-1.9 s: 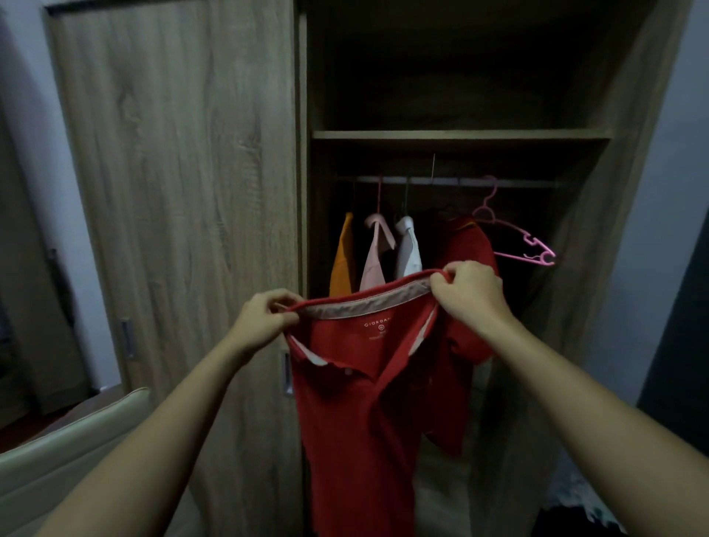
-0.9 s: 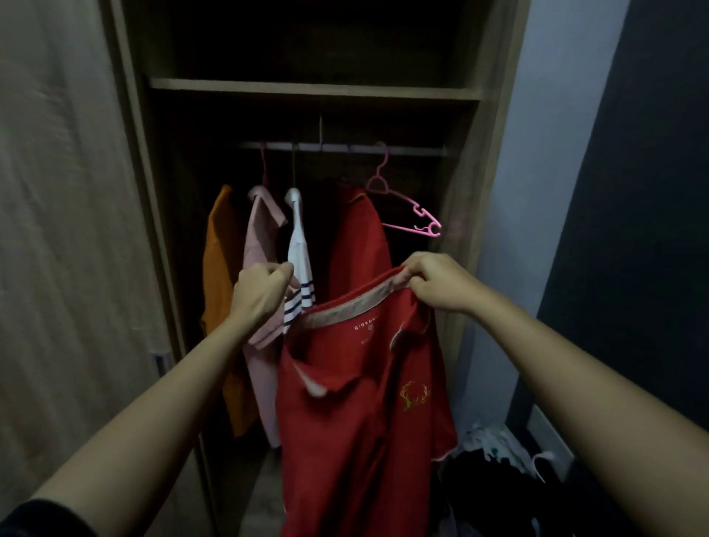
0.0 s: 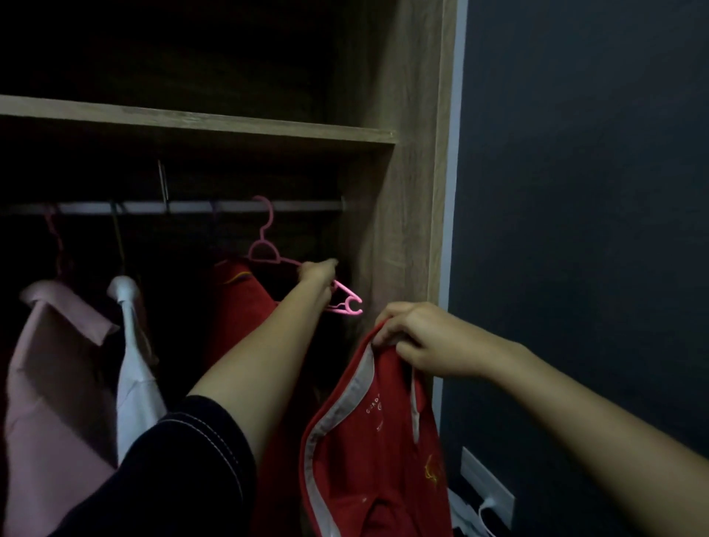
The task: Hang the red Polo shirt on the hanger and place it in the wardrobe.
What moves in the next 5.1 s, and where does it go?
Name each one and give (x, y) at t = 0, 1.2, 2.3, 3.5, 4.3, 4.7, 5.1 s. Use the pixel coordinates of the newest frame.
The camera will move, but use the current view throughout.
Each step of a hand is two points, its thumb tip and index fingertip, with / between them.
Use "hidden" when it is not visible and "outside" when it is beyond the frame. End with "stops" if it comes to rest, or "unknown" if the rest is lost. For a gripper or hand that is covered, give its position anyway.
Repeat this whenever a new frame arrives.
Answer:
red polo shirt with white trim: (377, 465) outside hidden hidden hidden hidden hidden
pink plastic hanger: (268, 271) (116, 510) hidden outside hidden hidden outside
left hand: (336, 260)/(332, 267) outside unknown
right hand: (398, 337)/(369, 342) outside/(335, 532) unknown

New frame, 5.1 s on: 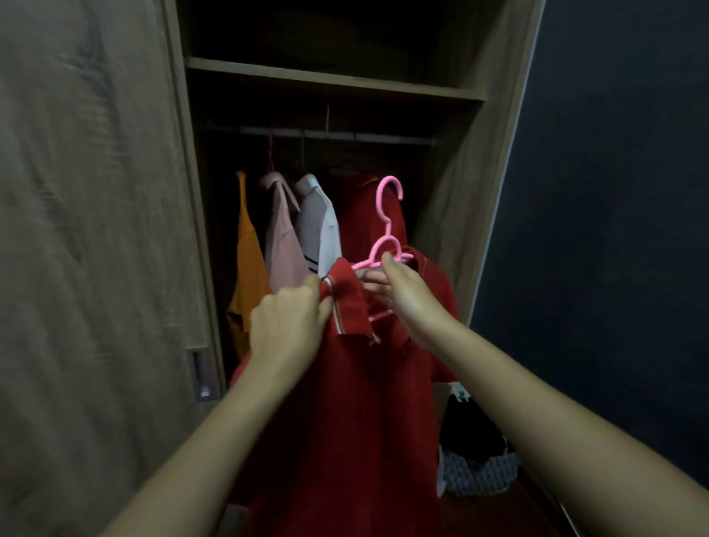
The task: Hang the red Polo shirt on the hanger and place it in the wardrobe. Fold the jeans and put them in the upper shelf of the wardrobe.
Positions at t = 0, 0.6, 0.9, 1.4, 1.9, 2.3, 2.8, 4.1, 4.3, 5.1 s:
red polo shirt with white trim: (349, 421) (434, 336) (452, 288) (426, 266) (410, 250) (412, 262) (404, 256) hidden hidden hidden
pink plastic hanger: (382, 262) (445, 208) (446, 182) (426, 172) (401, 160) (396, 166) stops
red polo shirt with yellow trim: (360, 221) (360, 221) (414, 223) (396, 211) (409, 200) (406, 225) (390, 238) hidden hidden hidden
left hand: (337, 293)/(317, 284) (398, 219)/(393, 215) (413, 199)/(407, 183) (376, 205)/(366, 178) (389, 195)/(375, 170) (383, 216)/(361, 189) (387, 270)/(377, 255) outside outside outside
right hand: (382, 252)/(368, 270) (428, 239)/(426, 229) (441, 204)/(435, 203) (422, 188)/(418, 186) (402, 178)/(399, 177) (403, 206)/(411, 180) (425, 259)/(424, 250) outside outside outside

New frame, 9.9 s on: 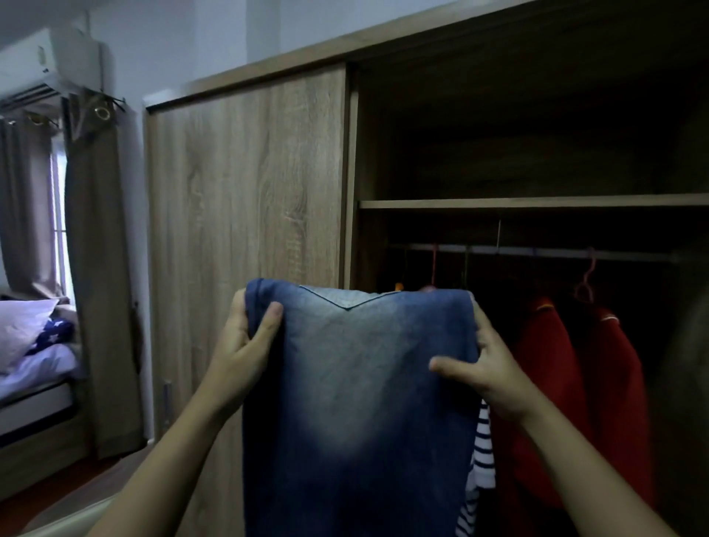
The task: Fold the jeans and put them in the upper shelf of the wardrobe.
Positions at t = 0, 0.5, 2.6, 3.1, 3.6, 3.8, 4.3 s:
blue jeans: (360, 410) (365, 404) (322, 503) (326, 478) (318, 485) (292, 492) (281, 477)
left hand: (287, 305)/(283, 300) (303, 296)/(279, 263) (245, 405)/(227, 358) (256, 401)/(238, 369) (238, 378)/(231, 369) (243, 365)/(241, 361) (246, 306)/(248, 311)
right hand: (429, 359)/(433, 299) (439, 380)/(433, 339) (422, 375)/(366, 377) (441, 356)/(383, 355) (404, 341)/(397, 373) (476, 291)/(451, 322) (360, 423)/(372, 402)

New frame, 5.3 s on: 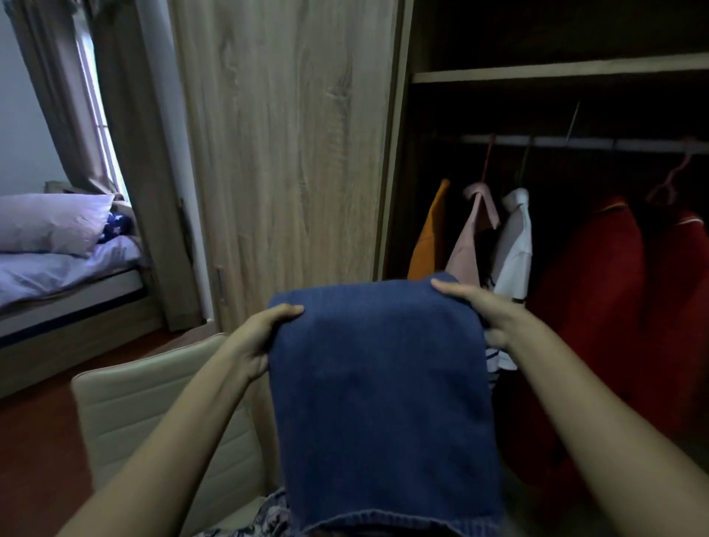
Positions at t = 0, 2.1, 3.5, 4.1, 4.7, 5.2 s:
blue jeans: (382, 404) (364, 350) (402, 322) (540, 151) outside outside
left hand: (309, 312)/(312, 318) (308, 302)/(286, 276) (325, 367)/(356, 274) unknown
right hand: (429, 291)/(419, 304) (428, 329)/(447, 295) (473, 390)/(500, 262) unknown

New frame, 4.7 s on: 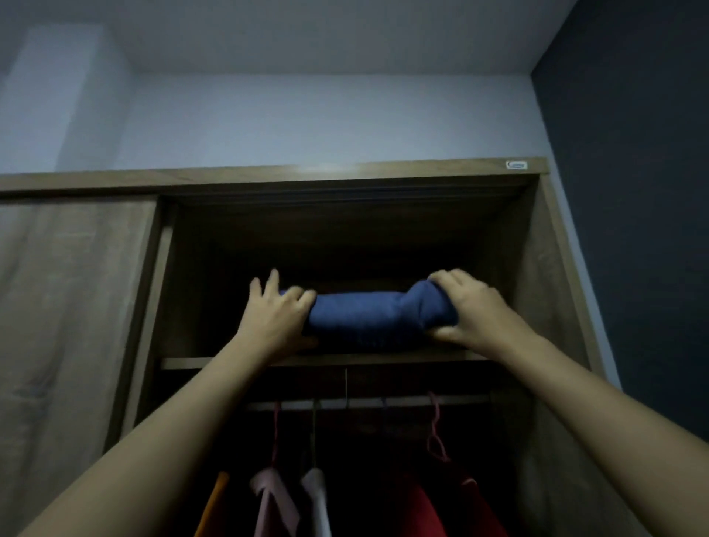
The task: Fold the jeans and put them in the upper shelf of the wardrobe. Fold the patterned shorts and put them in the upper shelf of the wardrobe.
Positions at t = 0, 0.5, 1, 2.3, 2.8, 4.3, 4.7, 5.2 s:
blue jeans: (371, 316) (390, 310) (427, 326) (435, 333) hidden hidden hidden hidden
left hand: (316, 334)/(315, 285) (321, 319)/(336, 281) (375, 333)/(386, 301) (348, 350)/(323, 317) outside unknown
right hand: (427, 330)/(425, 277) (454, 322)/(456, 289) (485, 338)/(475, 302) (454, 372)/(463, 335) outside unknown

